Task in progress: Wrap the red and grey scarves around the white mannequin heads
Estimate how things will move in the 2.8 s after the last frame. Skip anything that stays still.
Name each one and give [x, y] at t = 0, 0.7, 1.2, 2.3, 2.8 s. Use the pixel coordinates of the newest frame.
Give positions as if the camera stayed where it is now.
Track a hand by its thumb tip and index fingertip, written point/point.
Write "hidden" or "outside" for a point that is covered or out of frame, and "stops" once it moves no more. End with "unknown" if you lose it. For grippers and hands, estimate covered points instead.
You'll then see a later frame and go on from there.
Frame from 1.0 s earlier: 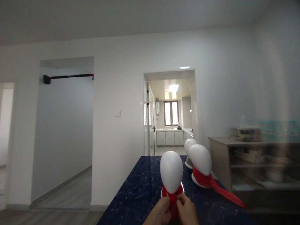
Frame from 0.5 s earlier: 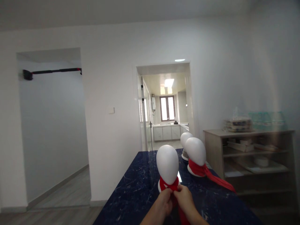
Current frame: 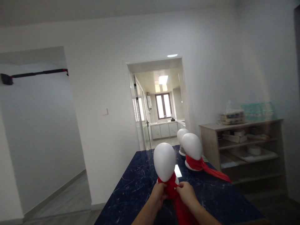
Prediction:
deep red scarf: [171, 190] [170, 189] [167, 192] [162, 192] [156, 187]

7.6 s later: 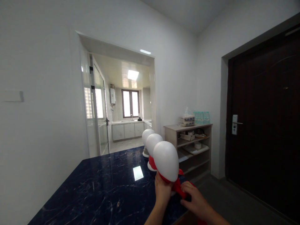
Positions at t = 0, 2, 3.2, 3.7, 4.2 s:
white mannequin head: [166, 163] [166, 165] [166, 165] [166, 165] [137, 162]
deep red scarf: [178, 189] [170, 196] [170, 196] [170, 196] [117, 198]
right hand: [183, 202]/[183, 200] [133, 207]/[127, 201] unknown

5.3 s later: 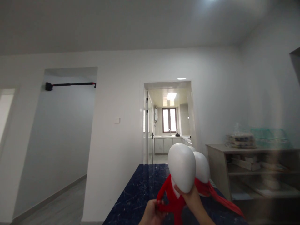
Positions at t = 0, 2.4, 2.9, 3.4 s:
white mannequin head: [182, 169] [140, 162] stops
deep red scarf: [172, 201] [173, 197] stops
left hand: [162, 201]/[159, 201] [145, 173]/[138, 171] [142, 171]/[139, 170] [151, 193]/[147, 185]
right hand: [177, 186]/[185, 175] [178, 200]/[174, 187] unknown

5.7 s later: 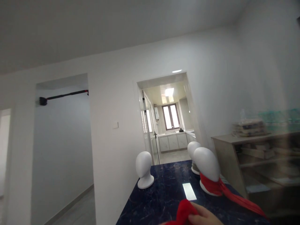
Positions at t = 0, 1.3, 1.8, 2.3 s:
white mannequin head: [207, 166] [207, 166] [212, 171] [199, 183]
light red scarf: [218, 188] [218, 188] [216, 194] [216, 224]

